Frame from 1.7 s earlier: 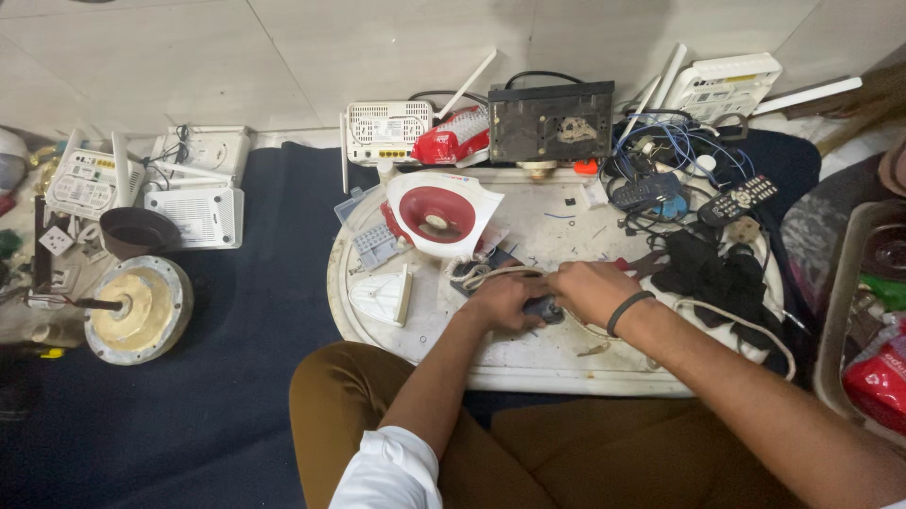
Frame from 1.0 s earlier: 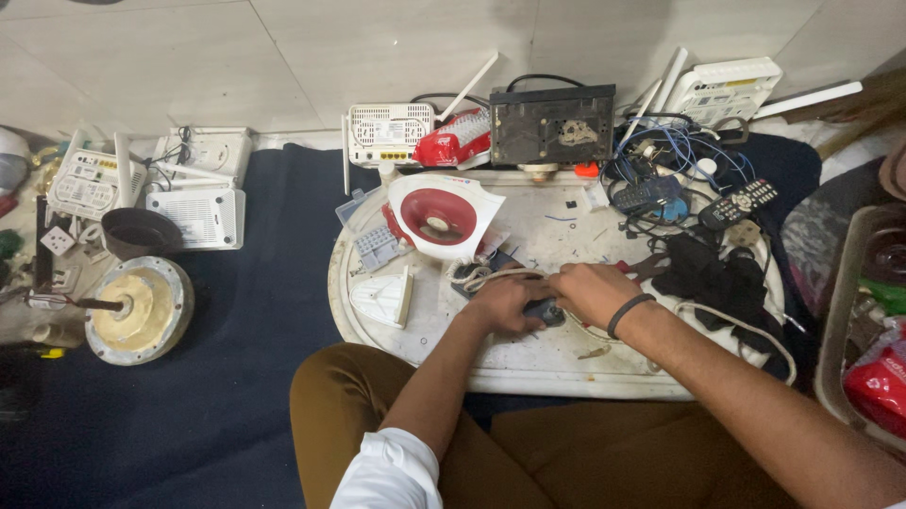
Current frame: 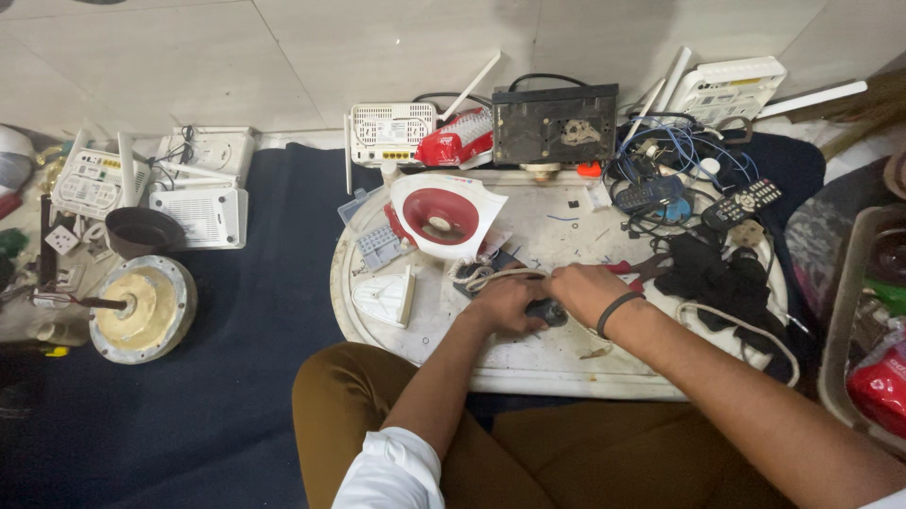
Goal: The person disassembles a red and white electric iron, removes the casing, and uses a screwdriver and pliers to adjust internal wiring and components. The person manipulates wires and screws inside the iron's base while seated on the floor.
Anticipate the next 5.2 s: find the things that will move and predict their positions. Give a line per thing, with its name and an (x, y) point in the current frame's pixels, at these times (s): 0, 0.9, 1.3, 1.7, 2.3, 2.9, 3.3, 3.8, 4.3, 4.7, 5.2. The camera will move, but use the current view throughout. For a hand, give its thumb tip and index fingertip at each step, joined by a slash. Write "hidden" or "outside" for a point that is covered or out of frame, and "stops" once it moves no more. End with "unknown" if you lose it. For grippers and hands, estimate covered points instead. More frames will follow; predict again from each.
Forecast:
right hand: (564, 292)/(556, 291) (567, 297)/(563, 300) (574, 294)/(572, 295) (563, 303)/(576, 294) (556, 295)/(566, 285) (559, 297)/(565, 287) (558, 297)/(567, 289) (560, 297)/(570, 290) (559, 295)/(566, 291) (560, 293)/(559, 293) (577, 309)/(576, 305)

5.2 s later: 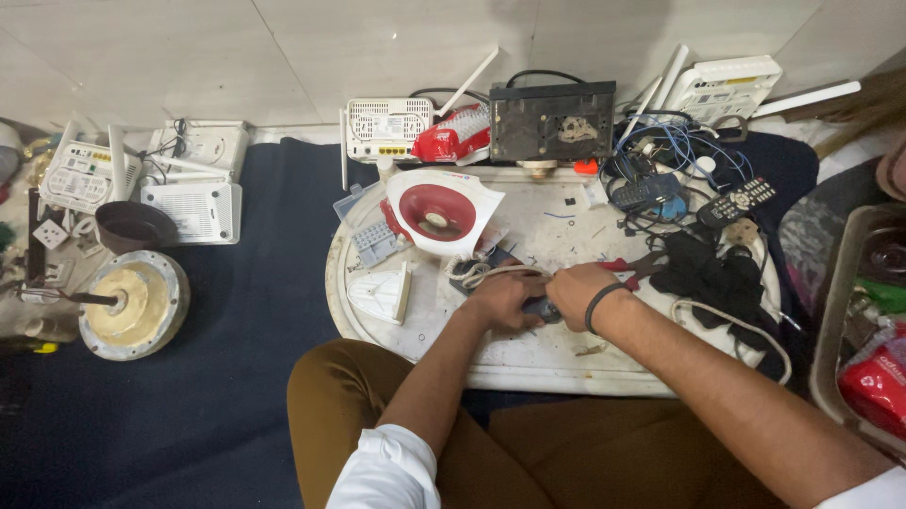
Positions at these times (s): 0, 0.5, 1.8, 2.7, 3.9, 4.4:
right hand: (573, 308)/(573, 303) (567, 293)/(565, 292) (560, 293)/(556, 291) (570, 298)/(560, 290) (577, 304)/(560, 295) (581, 279)/(567, 278)

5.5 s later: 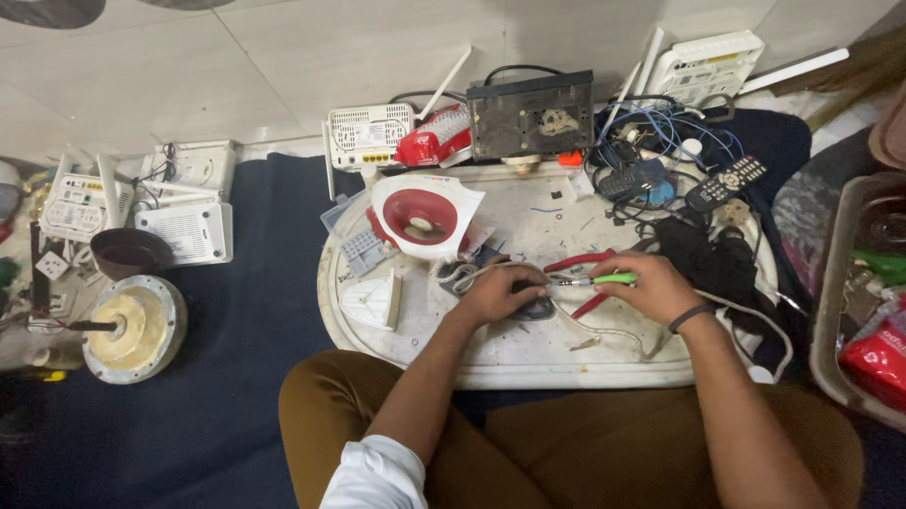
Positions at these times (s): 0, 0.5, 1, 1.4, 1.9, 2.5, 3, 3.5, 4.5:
green-handled screwdriver: (600, 280) (607, 270) (598, 271) (591, 271) (589, 271) (568, 272) (556, 292) stops
red and white iron casing: (423, 216) (423, 216) (423, 216) (423, 216) (423, 216) (423, 216) (423, 216) (416, 215) (432, 184)
beige braided power cord: (495, 264) (495, 264) (495, 264) (495, 264) (495, 264) (495, 264) (495, 264) (492, 258) (503, 236)
left hand: (541, 295)/(543, 287) (547, 294)/(545, 290) (548, 289)/(560, 280) (523, 329)/(545, 289) (527, 321)/(548, 286) (541, 304)/(553, 268) (521, 302)/(521, 299) (451, 286)/(449, 282) (468, 238)/(472, 232)
right hand: (599, 291)/(594, 275) (606, 280)/(605, 264) (597, 279)/(597, 264) (588, 274)/(589, 266) (585, 274)/(585, 266) (555, 298)/(567, 272) (545, 313)/(556, 284) (548, 312)/(554, 286) (553, 319)/(559, 290)

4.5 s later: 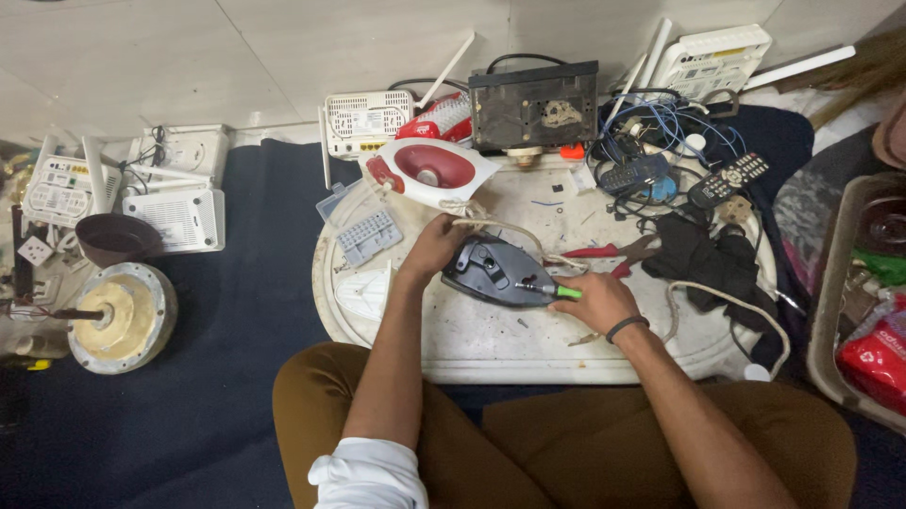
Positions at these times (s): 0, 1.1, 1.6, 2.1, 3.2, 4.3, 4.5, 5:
green-handled screwdriver: (556, 290) (587, 248) (587, 245) (584, 245) (528, 313) (536, 292) stops
red and white iron casing: (430, 171) (428, 166) (428, 166) (428, 166) (428, 166) (427, 188) (426, 190) (427, 176)
dark grey iron inner cover: (497, 271) (506, 247) (512, 241) (505, 226) (448, 271) (441, 287) (439, 292) (451, 280)
metal iron soleplate: (488, 297) (488, 297) (488, 297) (488, 297) (488, 297) (508, 276) stops
left hand: (466, 227)/(470, 221) (453, 240)/(471, 220) (482, 276)/(479, 219) (470, 233)/(465, 210) (437, 226)/(439, 213) (434, 243)/(436, 228) (461, 277)/(459, 235) (468, 225)/(466, 231)
right hand: (551, 310)/(557, 281) (575, 253)/(581, 274) (572, 254)/(567, 260) (568, 262)/(562, 246) (524, 328)/(502, 302) (531, 306)/(519, 278) stops

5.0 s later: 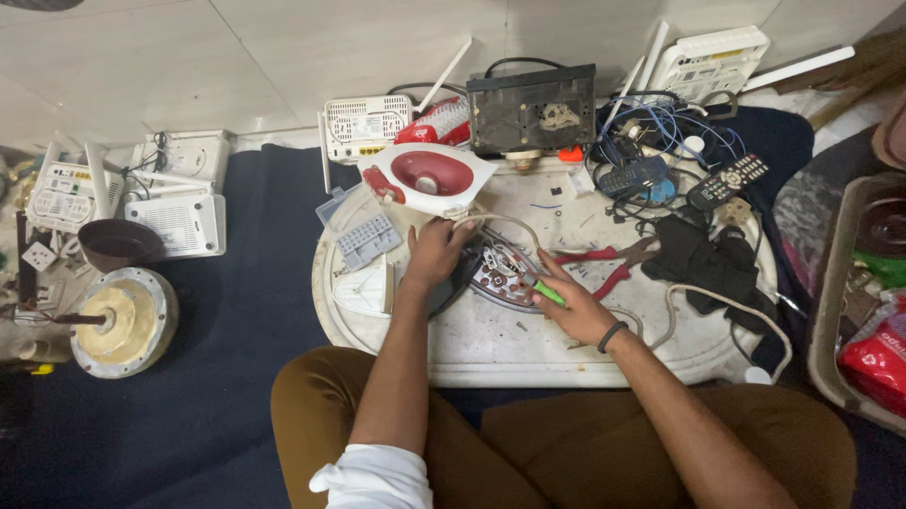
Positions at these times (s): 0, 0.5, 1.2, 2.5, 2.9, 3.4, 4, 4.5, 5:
green-handled screwdriver: (538, 286) (543, 282) (549, 278) (537, 296) (530, 302) (534, 310) (550, 277) (554, 270) (573, 260)
red and white iron casing: (429, 177) (430, 176) (430, 177) (424, 196) (424, 193) (427, 205) (431, 206) (424, 210) (424, 210)
dark grey iron inner cover: (453, 280) (456, 277) (453, 286) (405, 287) (398, 288) (397, 293) (417, 288) stops
metal iron soleplate: (507, 274) (507, 273) (510, 275) (506, 278) (506, 281) (513, 300) (523, 299) (523, 310) (523, 310)
beige braided power cord: (503, 218) (497, 217) (502, 219) (514, 232) (512, 231) (515, 240) (518, 240) stops
left hand: (470, 225)/(467, 232) (462, 219)/(458, 238) (479, 235)/(450, 244) (474, 275)/(474, 242) (476, 272)/(477, 242) (464, 303)/(481, 256) (476, 311)/(469, 288) (511, 276)/(514, 263) (509, 256)/(515, 240)
right hand: (535, 299)/(525, 277) (538, 295)/(531, 278) (544, 291)/(538, 276) (535, 307)/(522, 283) (541, 313)/(524, 295) (552, 319)/(536, 308) (543, 288)/(546, 275) (556, 279)/(550, 257) (569, 263)/(572, 258)

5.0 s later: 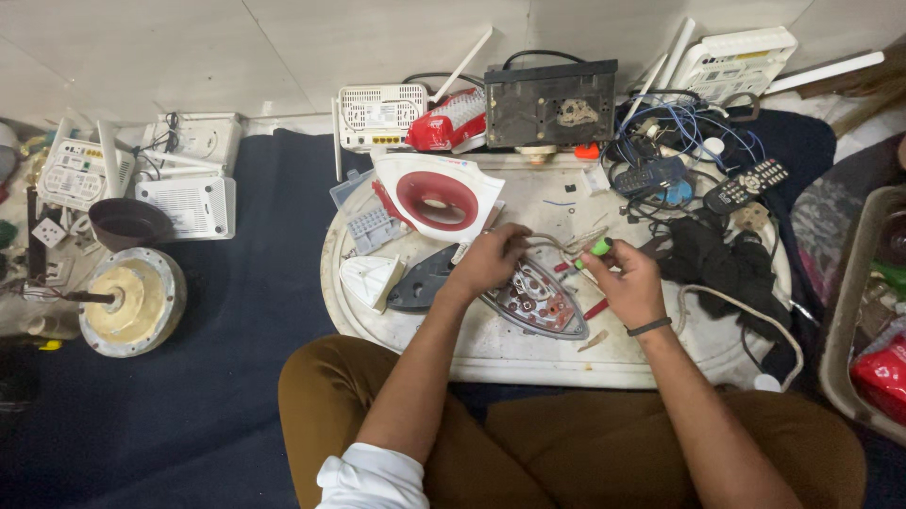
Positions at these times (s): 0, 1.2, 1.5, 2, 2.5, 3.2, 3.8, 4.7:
green-handled screwdriver: (589, 256) (567, 270) (563, 272) (555, 274) (553, 274) hidden hidden hidden
left hand: (522, 249)/(529, 232) (552, 284)/(563, 273) (550, 286)/(565, 274) (548, 289)/(555, 283) (544, 287)/(551, 285) (550, 287)/(551, 285) (548, 294)/(547, 287) (545, 289)/(544, 286)
right hand: (585, 258)/(588, 254) (555, 280)/(562, 266) (551, 284)/(563, 268) (548, 283)/(553, 263) (547, 285)/(546, 264) (561, 244)/(551, 277) (560, 248)/(565, 287) (561, 244)/(558, 282)

